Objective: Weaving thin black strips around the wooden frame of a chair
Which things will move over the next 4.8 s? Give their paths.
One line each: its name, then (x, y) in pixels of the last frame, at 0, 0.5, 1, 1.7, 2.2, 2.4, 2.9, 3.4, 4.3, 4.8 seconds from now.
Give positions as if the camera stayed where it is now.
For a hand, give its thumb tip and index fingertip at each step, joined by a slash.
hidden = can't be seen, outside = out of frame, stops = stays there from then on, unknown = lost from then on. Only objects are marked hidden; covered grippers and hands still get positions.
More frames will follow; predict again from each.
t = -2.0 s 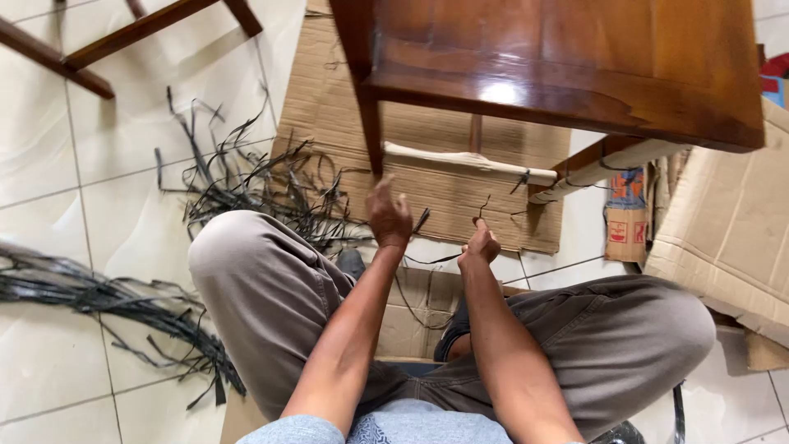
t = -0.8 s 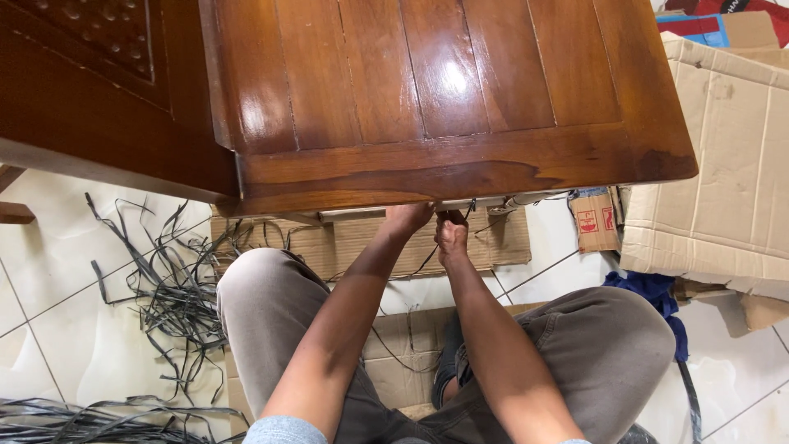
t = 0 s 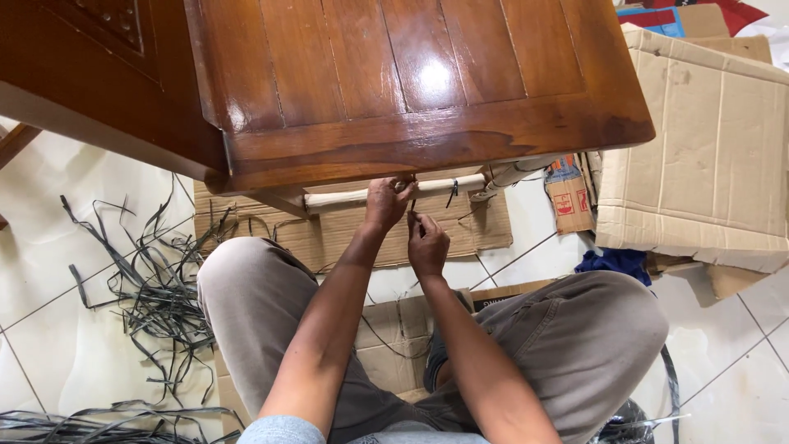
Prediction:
thin black plastic strip: (412, 205) (422, 188) (428, 183) (419, 190) (419, 192) (420, 195) (416, 200) (417, 201) (426, 200) (425, 200)
left hand: (415, 188)/(414, 186) (420, 191)/(422, 187) (423, 187)/(427, 182) (420, 188)/(416, 188) (419, 188)/(412, 190) (417, 183)/(415, 181) (408, 182)/(410, 177) (423, 193)/(424, 186) (427, 200)/(427, 199) (427, 202)/(428, 195)
right hand: (413, 216)/(408, 217) (432, 177)/(434, 188) (443, 166)/(436, 170) (423, 208)/(439, 193) (423, 211)/(416, 200) (422, 213)/(417, 209) (416, 213)/(417, 210) (417, 214)/(416, 207) (427, 204)/(425, 200) (429, 200)/(433, 201)

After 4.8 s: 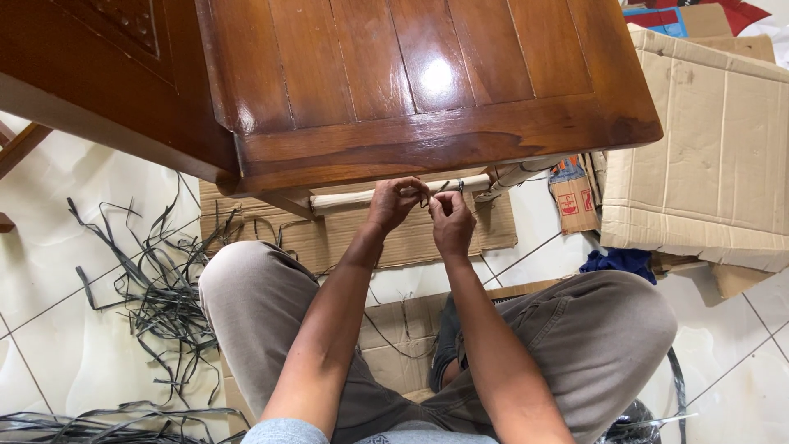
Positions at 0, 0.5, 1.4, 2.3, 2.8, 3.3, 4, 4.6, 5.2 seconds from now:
left hand: (429, 200)/(430, 194) (416, 187)/(417, 186) (421, 192)/(419, 189) (397, 176)/(393, 189) (410, 181)/(408, 185) (417, 181)/(419, 183) (417, 194)/(420, 190) stops
right hand: (430, 198)/(434, 199) (425, 198)/(424, 196) (426, 193)/(424, 193) (426, 207)/(426, 212) (425, 203)/(424, 199) (419, 190)/(420, 191) (425, 188)/(427, 191) (423, 193)/(423, 191) (421, 198)/(420, 194)

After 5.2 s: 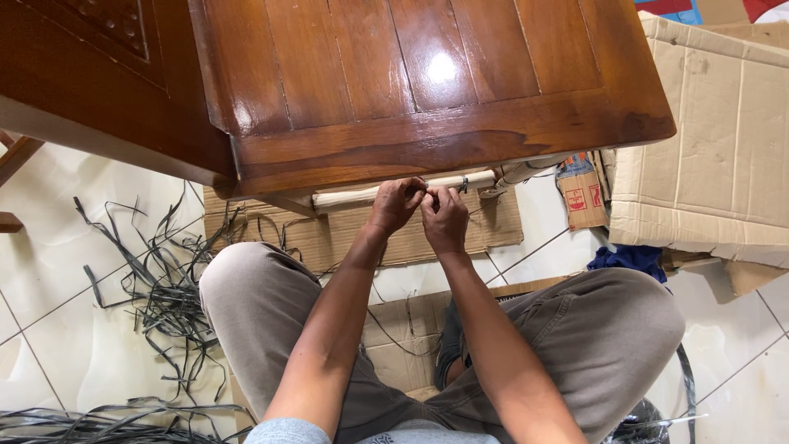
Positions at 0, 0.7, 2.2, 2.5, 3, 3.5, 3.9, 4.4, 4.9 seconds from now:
thin black plastic strip: (425, 189) (430, 183) (429, 186) (423, 190) (422, 190) (423, 193) (423, 197) (424, 197) (421, 214)
left hand: (421, 196)/(424, 190) (422, 194)/(423, 188) (421, 192)/(425, 188) (418, 188)/(424, 187) (413, 182)/(416, 182) (417, 187)/(418, 184) (419, 188)/(418, 186) (413, 192)/(420, 178) (384, 217)/(390, 207)
right hand: (428, 197)/(427, 192) (426, 195)/(425, 190) (423, 194)/(425, 190) (423, 195)/(426, 191) (425, 201)/(426, 203) (422, 204)/(424, 209) (423, 214)/(424, 221) (419, 234)/(422, 239) (401, 253)/(404, 256)

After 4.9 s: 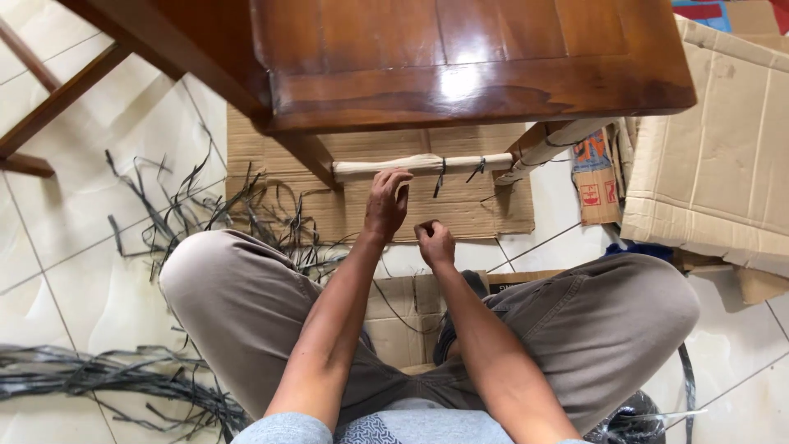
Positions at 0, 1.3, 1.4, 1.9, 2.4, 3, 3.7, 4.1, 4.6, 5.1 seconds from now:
thin black plastic strip: hidden (298, 226) (291, 222) (339, 232) (362, 233) (347, 250) (384, 250) (394, 245) (390, 220) (385, 202)
left hand: (406, 187)/(414, 176) (299, 227)/(295, 224) (295, 221)/(285, 218) (339, 232)/(335, 228) (368, 261)/(366, 249) (327, 225)/(326, 225) (376, 241)/(375, 232) (387, 240)/(393, 242) (387, 221)/(385, 218) (375, 184)/(373, 183)
right hand: (416, 227)/(418, 231) (365, 253)/(367, 252) (365, 253)/(367, 252) (353, 227)/(350, 229) (357, 231)/(358, 228) (360, 249)/(362, 245) (390, 194)/(386, 196) (394, 196)/(390, 196) (406, 195)/(401, 198) (395, 210)/(395, 218)

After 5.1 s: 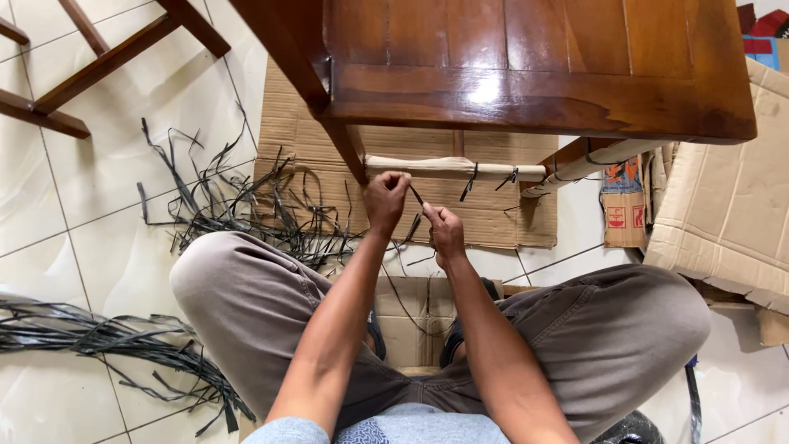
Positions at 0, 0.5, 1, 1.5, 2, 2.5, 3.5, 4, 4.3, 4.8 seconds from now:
thin black plastic strip: (417, 196) (421, 187) (416, 185) (413, 182) (412, 181) (410, 172) (420, 164) (416, 169) (415, 172) (412, 174)
left hand: (408, 178)/(406, 177) (407, 166)/(409, 159) (414, 162)/(409, 171) (408, 160)/(403, 156) (410, 158)/(401, 154) (411, 156)/(412, 154) (420, 164)/(419, 160) (413, 160)/(411, 161) (409, 163)/(407, 166) (408, 158)/(401, 170)
right hand: (425, 205)/(424, 213) (434, 199)/(435, 203) (419, 191)/(415, 187) (409, 188)/(412, 182) (412, 187)/(411, 182) (412, 187)/(406, 189) (440, 147)/(429, 151) (428, 173)/(418, 189) (407, 184)/(408, 180) (411, 180)/(407, 189)

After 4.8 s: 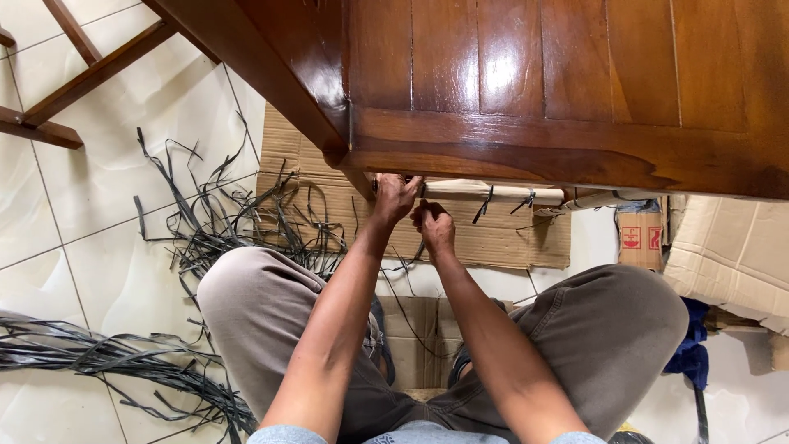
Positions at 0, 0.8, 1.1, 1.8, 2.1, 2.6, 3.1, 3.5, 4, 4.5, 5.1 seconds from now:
left hand: (417, 179)/(410, 191) (425, 184)/(429, 179) (426, 186)/(431, 179) (427, 193)/(430, 186) (429, 195)/(434, 189) (426, 195)/(430, 188) (428, 198)/(429, 193) (426, 196)/(427, 191) (421, 186)/(427, 180) (425, 193)/(424, 189) (417, 179)/(415, 181)
right hand: (421, 202)/(415, 211) (423, 216)/(427, 230) (422, 218)/(423, 219) (423, 225)/(418, 229) (425, 215)/(426, 216) (424, 204)/(424, 206) (436, 193)/(437, 197) (432, 192)/(436, 196) (429, 201)/(427, 197) (431, 196)/(428, 194) (426, 204)/(426, 205)

